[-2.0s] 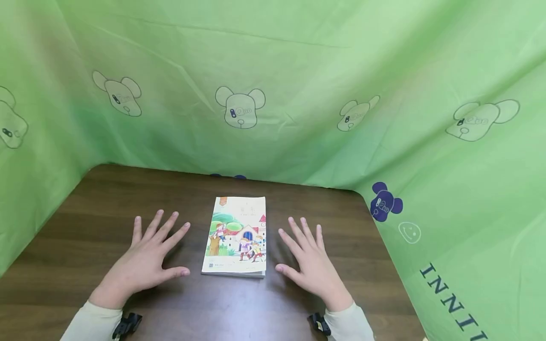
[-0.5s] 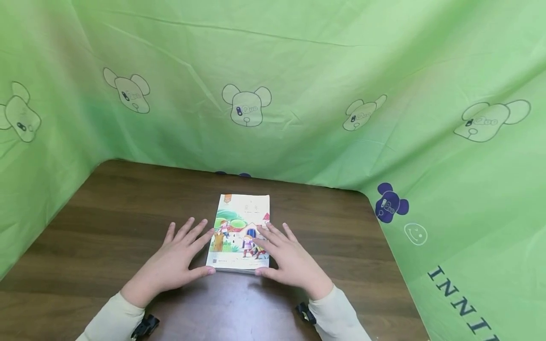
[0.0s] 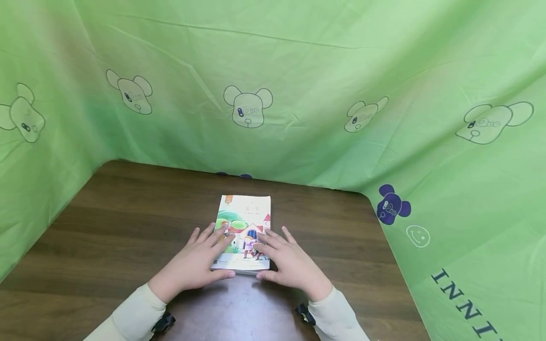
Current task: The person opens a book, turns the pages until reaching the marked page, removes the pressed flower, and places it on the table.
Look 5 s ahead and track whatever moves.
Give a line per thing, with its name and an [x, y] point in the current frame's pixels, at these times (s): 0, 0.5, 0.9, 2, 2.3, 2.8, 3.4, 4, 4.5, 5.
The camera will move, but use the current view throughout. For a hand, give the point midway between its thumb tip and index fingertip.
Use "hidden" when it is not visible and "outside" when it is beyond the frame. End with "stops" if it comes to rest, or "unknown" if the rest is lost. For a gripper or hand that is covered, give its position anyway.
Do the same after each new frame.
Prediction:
illustrated paperback book: [242, 233] [243, 233] [243, 233] [241, 232] [239, 234] [230, 233] [220, 234] stops
left hand: [250, 253] [256, 256] [254, 256] [243, 238] [236, 239] [220, 240] [225, 257] [235, 260] [237, 259] [231, 247]
right hand: [269, 260] [271, 262] [272, 256] [275, 260] [271, 264] [270, 266] [274, 267] [276, 263] [276, 253] [283, 255]

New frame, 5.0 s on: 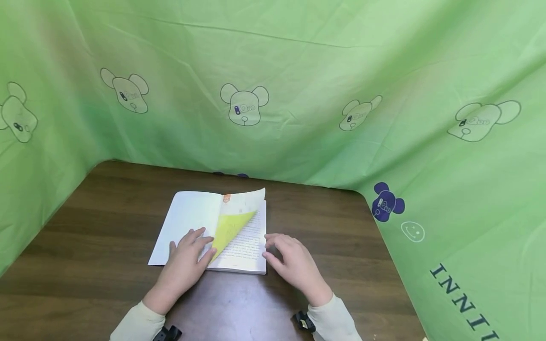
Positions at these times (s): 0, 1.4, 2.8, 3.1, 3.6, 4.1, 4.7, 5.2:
left hand: [228, 244] [218, 247] [237, 260] [238, 259] [233, 247] [219, 231] [223, 246] [226, 251]
right hand: [280, 251] [265, 258] [272, 255] [272, 249] [276, 230] [268, 253] [265, 262] [267, 264]

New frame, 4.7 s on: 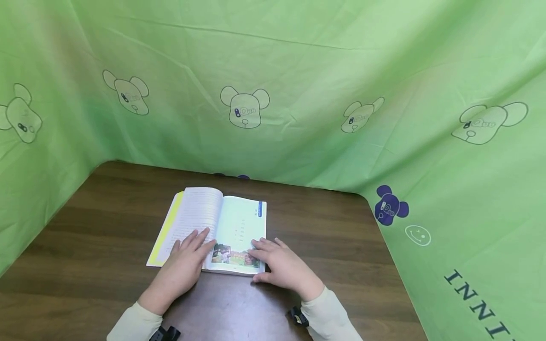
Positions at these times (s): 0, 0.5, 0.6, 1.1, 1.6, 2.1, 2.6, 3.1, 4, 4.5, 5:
left hand: [223, 248] [226, 253] [226, 253] [226, 258] [235, 260] [239, 265] [239, 259] [224, 239] [224, 245] [222, 250] [229, 254]
right hand: [265, 265] [266, 267] [267, 267] [270, 268] [277, 272] [274, 260] [274, 243] [273, 255] [268, 269] [270, 268] [274, 268]

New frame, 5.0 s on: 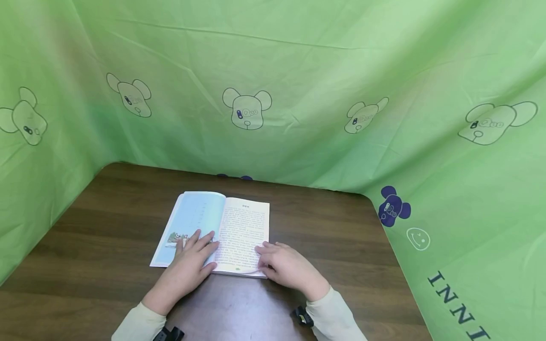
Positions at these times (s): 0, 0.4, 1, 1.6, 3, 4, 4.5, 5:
left hand: [231, 254] [236, 259] [237, 258] [226, 238] [224, 250] [237, 261] [235, 257] [222, 236]
right hand: [276, 269] [274, 259] [273, 246] [274, 252] [271, 268] [273, 257] [277, 238] [268, 259]

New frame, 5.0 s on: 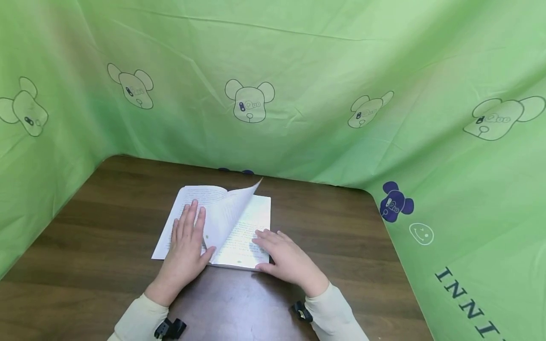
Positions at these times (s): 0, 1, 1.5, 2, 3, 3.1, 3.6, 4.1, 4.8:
left hand: [223, 230] [224, 243] [229, 245] [237, 255] [234, 244] [232, 239] [224, 230] [225, 231] [229, 242]
right hand: [269, 253] [271, 261] [275, 264] [275, 257] [281, 235] [281, 237] [274, 252] [270, 255] [270, 258]

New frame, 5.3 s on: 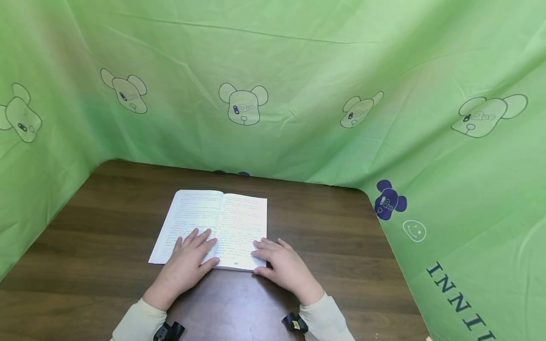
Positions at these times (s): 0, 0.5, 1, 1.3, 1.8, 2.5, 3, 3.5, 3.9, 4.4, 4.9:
left hand: [232, 249] [237, 257] [239, 260] [238, 257] [234, 244] [230, 234] [231, 243] [232, 250] [236, 256] [239, 261] [239, 260]
right hand: [267, 262] [271, 265] [276, 259] [275, 253] [282, 238] [268, 260] [267, 262] [268, 262] [272, 266] [273, 258] [273, 254]

